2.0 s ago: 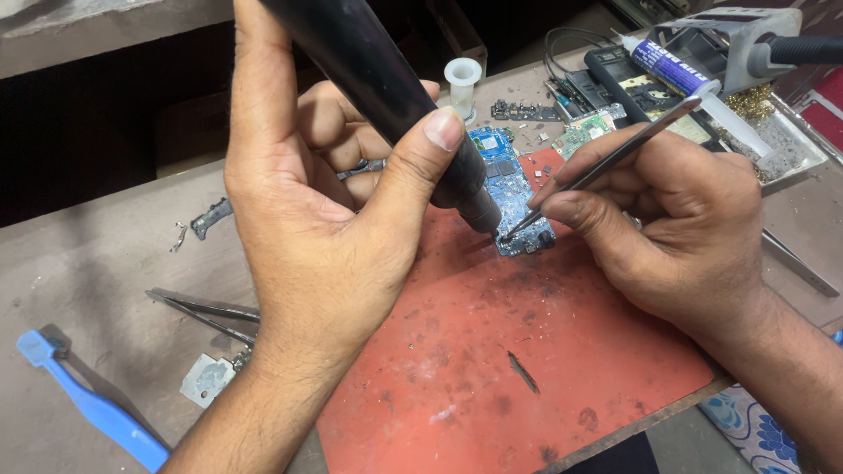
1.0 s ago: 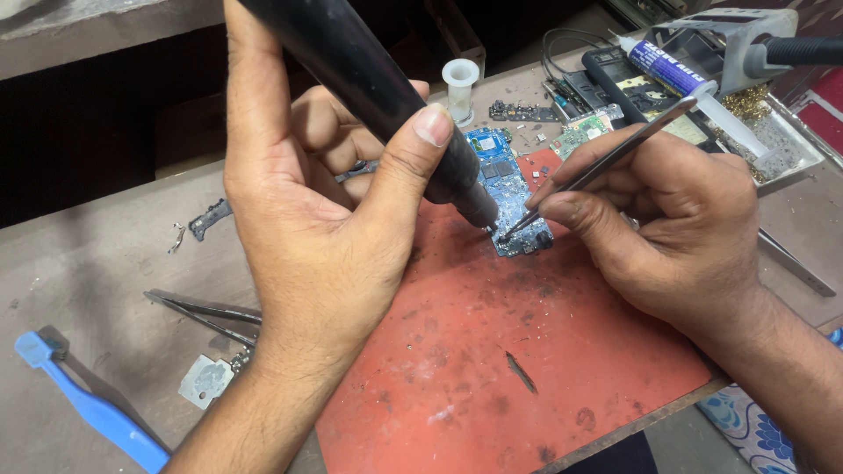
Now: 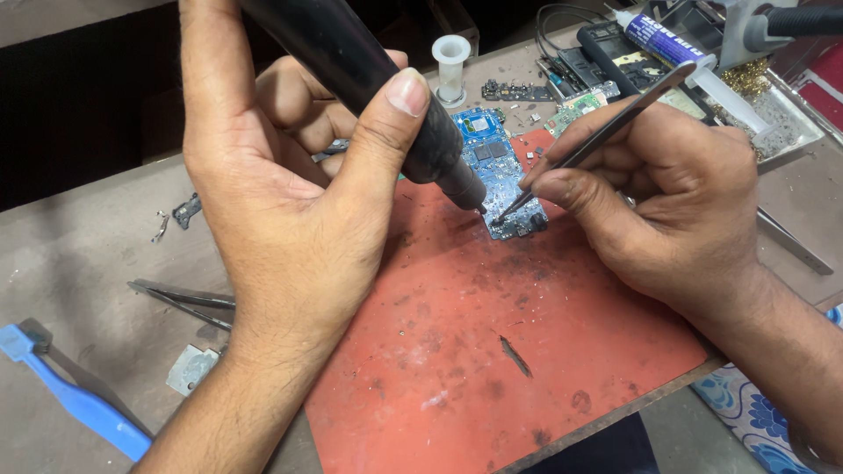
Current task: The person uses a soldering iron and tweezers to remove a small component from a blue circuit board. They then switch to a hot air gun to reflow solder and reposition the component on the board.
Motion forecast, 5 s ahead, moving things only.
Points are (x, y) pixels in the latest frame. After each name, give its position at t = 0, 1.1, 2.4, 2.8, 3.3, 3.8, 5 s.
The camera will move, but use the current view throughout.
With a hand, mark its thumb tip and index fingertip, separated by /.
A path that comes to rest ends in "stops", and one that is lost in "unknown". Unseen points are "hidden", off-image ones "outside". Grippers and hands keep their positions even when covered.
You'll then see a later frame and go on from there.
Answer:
left hand: (405, 80)/outside (406, 82)/outside (415, 86)/outside (416, 90)/outside stops

